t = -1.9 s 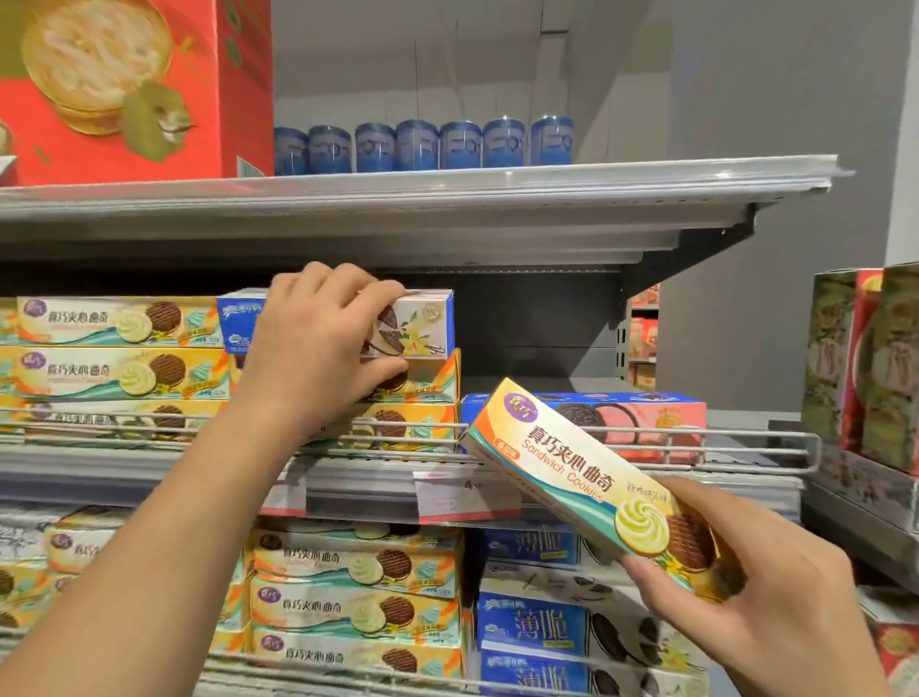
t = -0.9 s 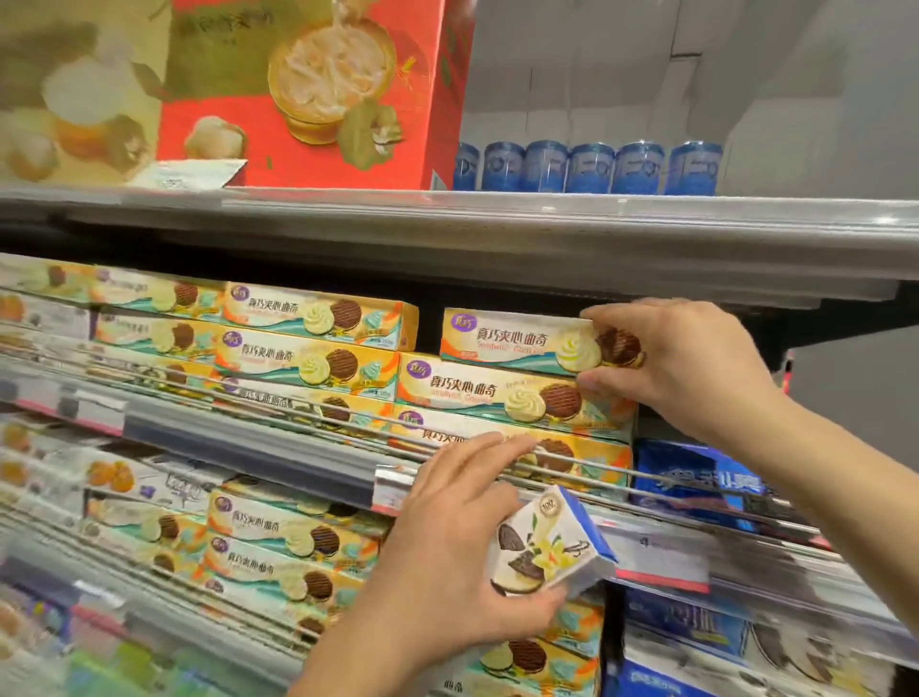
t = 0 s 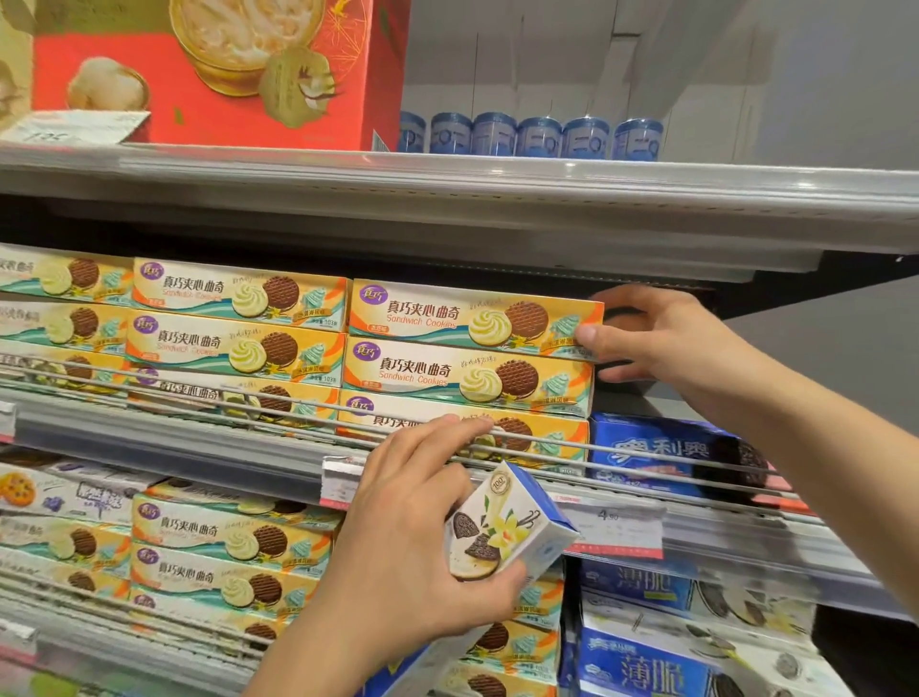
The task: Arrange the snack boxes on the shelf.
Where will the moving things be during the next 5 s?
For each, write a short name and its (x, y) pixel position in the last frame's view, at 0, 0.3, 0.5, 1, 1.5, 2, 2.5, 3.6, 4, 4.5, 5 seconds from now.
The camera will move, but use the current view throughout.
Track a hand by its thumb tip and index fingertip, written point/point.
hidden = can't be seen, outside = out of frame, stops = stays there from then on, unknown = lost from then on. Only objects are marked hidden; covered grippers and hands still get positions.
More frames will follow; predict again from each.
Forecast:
blue and white Oreo Thins box: (467, 575) (467, 575) (471, 574) (458, 577) (474, 543) outside (702, 673) (668, 611) stops
left hand: (522, 568)/(477, 529) (521, 567)/(473, 529) (522, 571)/(471, 530) (522, 568)/(471, 532) (553, 587)/(507, 529) outside/(716, 647) outside/(622, 649) (647, 671)/(584, 569) (651, 674)/(585, 569) (649, 680)/(584, 576) (644, 680)/(590, 578)
right hand: (580, 334)/(580, 311) (572, 350)/(571, 324) (574, 354)/(570, 327) (570, 352)/(576, 324) (656, 559)/(651, 522) outside outside outside/(867, 648) outside/(855, 649) outside/(851, 656) outside/(846, 663)

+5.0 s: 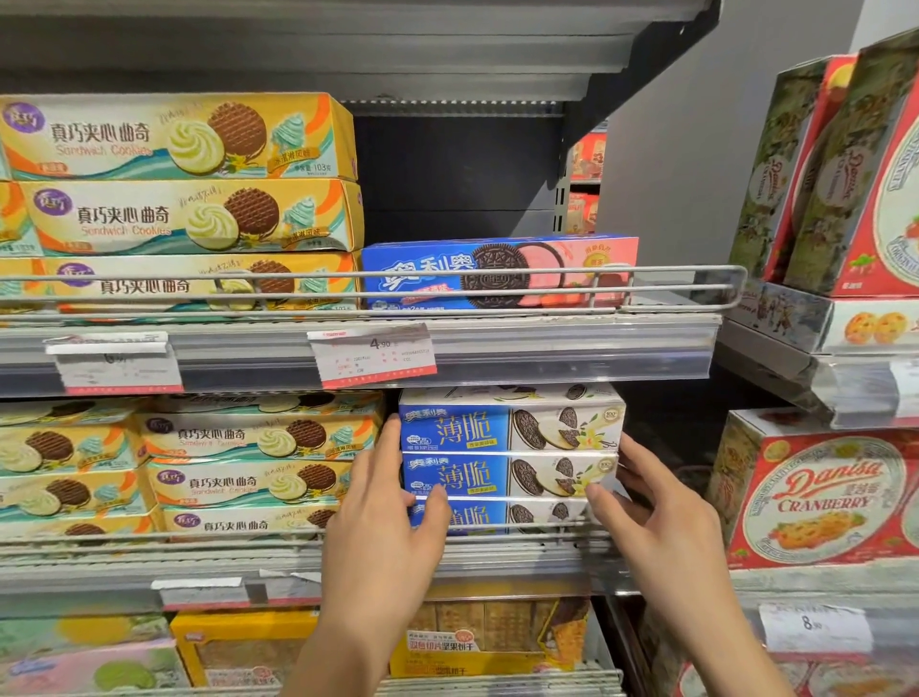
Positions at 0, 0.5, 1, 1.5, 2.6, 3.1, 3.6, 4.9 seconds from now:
blue and white Oreo Thins box: (511, 423) (524, 403) (524, 403) hidden hidden hidden hidden hidden
green biscuit box: hidden (74, 627) (74, 627) (74, 627) (71, 628) (40, 664) outside outside
left hand: (440, 478)/(394, 408) (388, 625)/(381, 573) outside outside outside outside outside outside
right hand: (589, 489)/(608, 427) (547, 623)/(540, 584) outside/(374, 679) outside (92, 661)/(134, 613) outside/(98, 652) outside outside

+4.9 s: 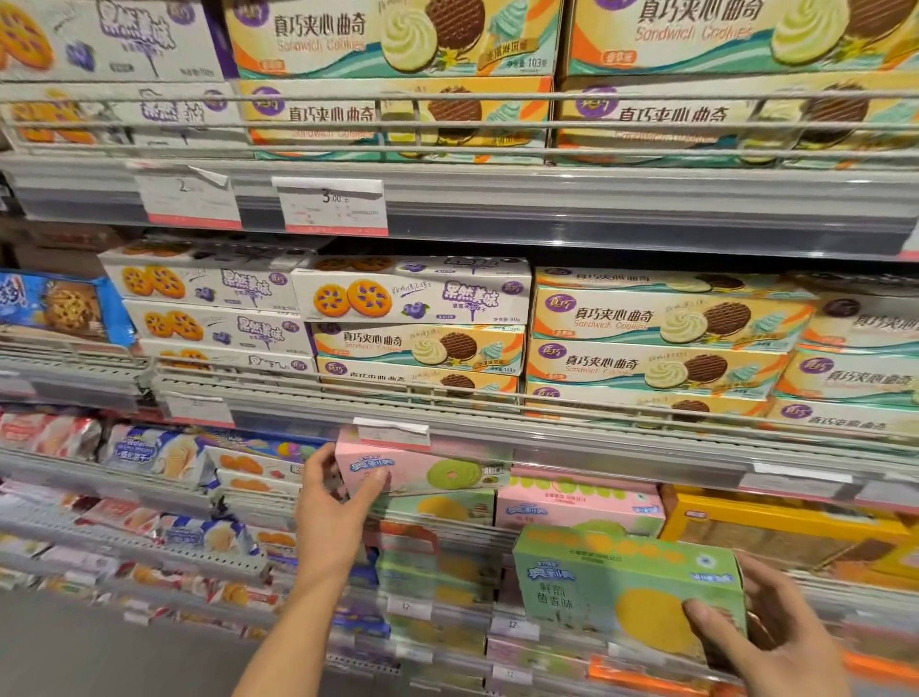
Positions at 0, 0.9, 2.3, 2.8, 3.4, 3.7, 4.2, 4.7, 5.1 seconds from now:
green biscuit box: (629, 592) (593, 543) (501, 483) (448, 469) (415, 460) stops
pink biscuit box: (421, 467) (359, 560) (455, 547) (421, 539) (412, 546) (396, 552) (509, 578) (633, 540) (619, 524)
left hand: (382, 469)/(345, 445) (298, 545)/(299, 510) (412, 521)/(399, 477) (384, 522)/(371, 490) (380, 535)/(366, 499) (351, 547)/(345, 499) (451, 556)/(436, 520) (498, 581)/(476, 519) (495, 581)/(474, 506)
right hand: (678, 614)/(712, 563) (652, 583)/(682, 529) (542, 494)/(569, 490) (499, 502)/(511, 479) (477, 503)/(494, 465) (510, 563)/(517, 531) (579, 594)/(594, 544) (696, 609)/(722, 561) (676, 574)/(713, 532)

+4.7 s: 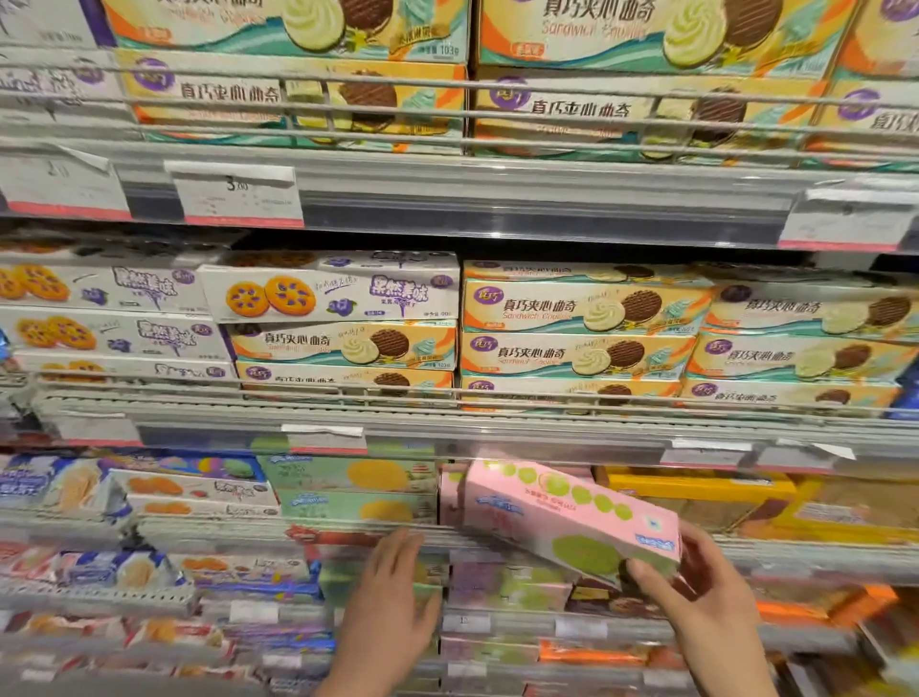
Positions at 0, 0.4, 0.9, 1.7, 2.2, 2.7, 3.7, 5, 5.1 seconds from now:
pink biscuit box: (572, 523) (558, 509) (539, 488) (531, 481) (522, 478) (509, 481) stops
white and purple blueberry cookie box: (330, 289) (330, 289) (330, 289) (330, 289) (330, 289) (330, 289) (318, 288) (236, 314) (202, 286)
left hand: (443, 579)/(420, 519) (441, 579)/(417, 506) (439, 576)/(423, 509) (438, 572)/(422, 508) (439, 573)/(422, 509) (430, 561)/(423, 511) (228, 458)/(229, 405) (71, 347)/(111, 323) outside/(25, 214)
right hand: (628, 581)/(649, 534) (610, 551)/(640, 508) (595, 504)/(627, 469) (602, 495)/(623, 479) (598, 478)/(614, 501) (583, 513)/(579, 499) (357, 330)/(356, 279) (266, 348)/(281, 270) (247, 335)/(268, 246)

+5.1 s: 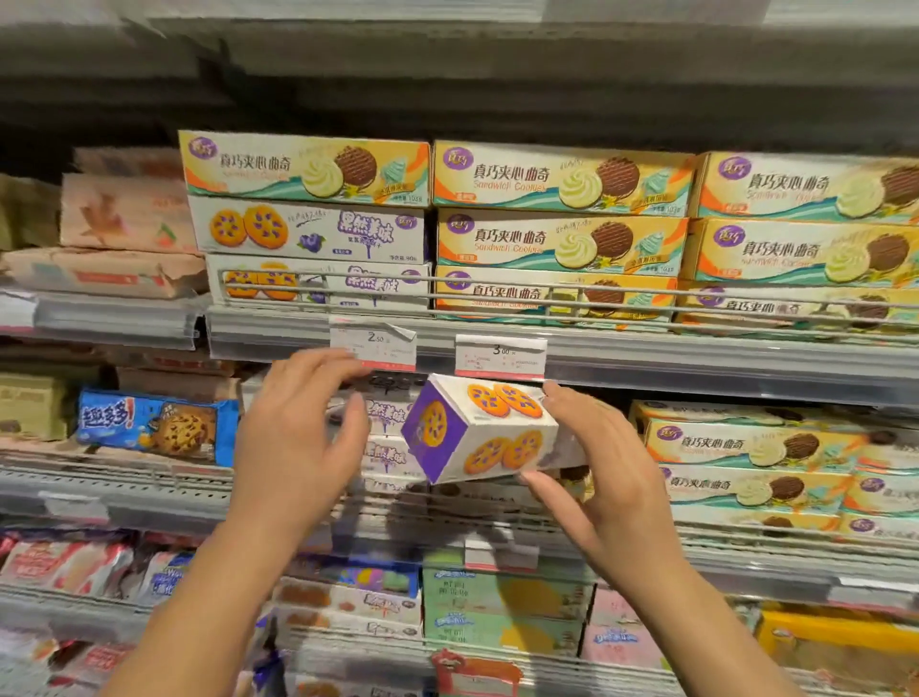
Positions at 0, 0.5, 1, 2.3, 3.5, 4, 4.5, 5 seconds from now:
white and purple blueberry cookie box: (495, 428) (516, 365) (526, 311) (172, 231) (284, 166) stops
yellow sandwich cookie box: (304, 168) (307, 168) (296, 173) (275, 406) (248, 383) (361, 357) (369, 337) (355, 341)
left hand: (354, 400)/(363, 371) (342, 215)/(328, 136) (354, 217)/(346, 118) (278, 421)/(279, 370) (295, 421)/(282, 374) (339, 350)/(334, 288) (310, 368)/(323, 331) (288, 363)/(304, 337)
right hand: (528, 468)/(547, 400) (521, 411)/(547, 337) (493, 354)/(544, 285) (197, 258)/(183, 158) (306, 355)/(348, 292) (479, 330)/(479, 305) (506, 256)/(514, 230) (504, 174)/(525, 129)

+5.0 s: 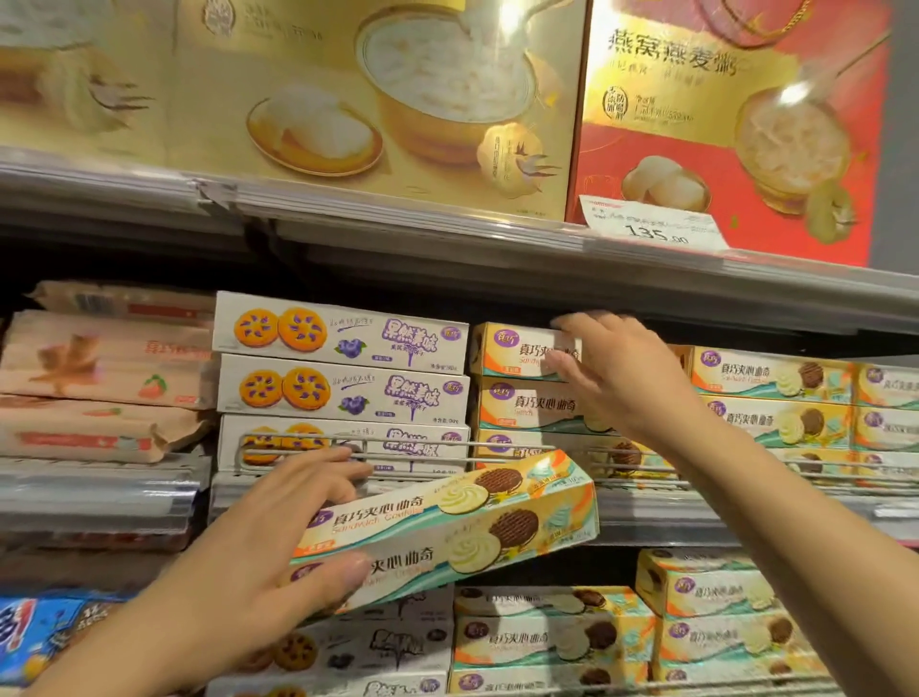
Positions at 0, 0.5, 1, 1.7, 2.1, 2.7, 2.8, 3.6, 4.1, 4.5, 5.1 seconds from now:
white and purple blueberry cookie box: (342, 333) (342, 333) (342, 333) (342, 333) (342, 333) (368, 338) stops
yellow sandwich cookie box: (445, 529) (441, 524) (451, 539) (495, 508) (490, 512) (492, 513) (494, 514) (567, 624) (606, 632) (592, 598) (564, 604)
left hand: (367, 562)/(363, 519) (372, 555)/(379, 490) (373, 570)/(361, 526) (258, 414)/(266, 368) (271, 399)/(257, 352) (271, 320)/(291, 324) (272, 324)/(290, 328) (437, 655)/(441, 588) outside/(494, 628) (500, 671)/(467, 590) (479, 677)/(467, 599)
right hand: (546, 352)/(554, 315) (540, 352)/(552, 325) (549, 515)/(537, 464) (591, 488)/(580, 449) (576, 488)/(576, 458) (585, 490)/(577, 455) (583, 486)/(578, 457) (654, 626)/(685, 599) (721, 651)/(725, 626) (689, 622)/(705, 600) (661, 628)/(668, 599)

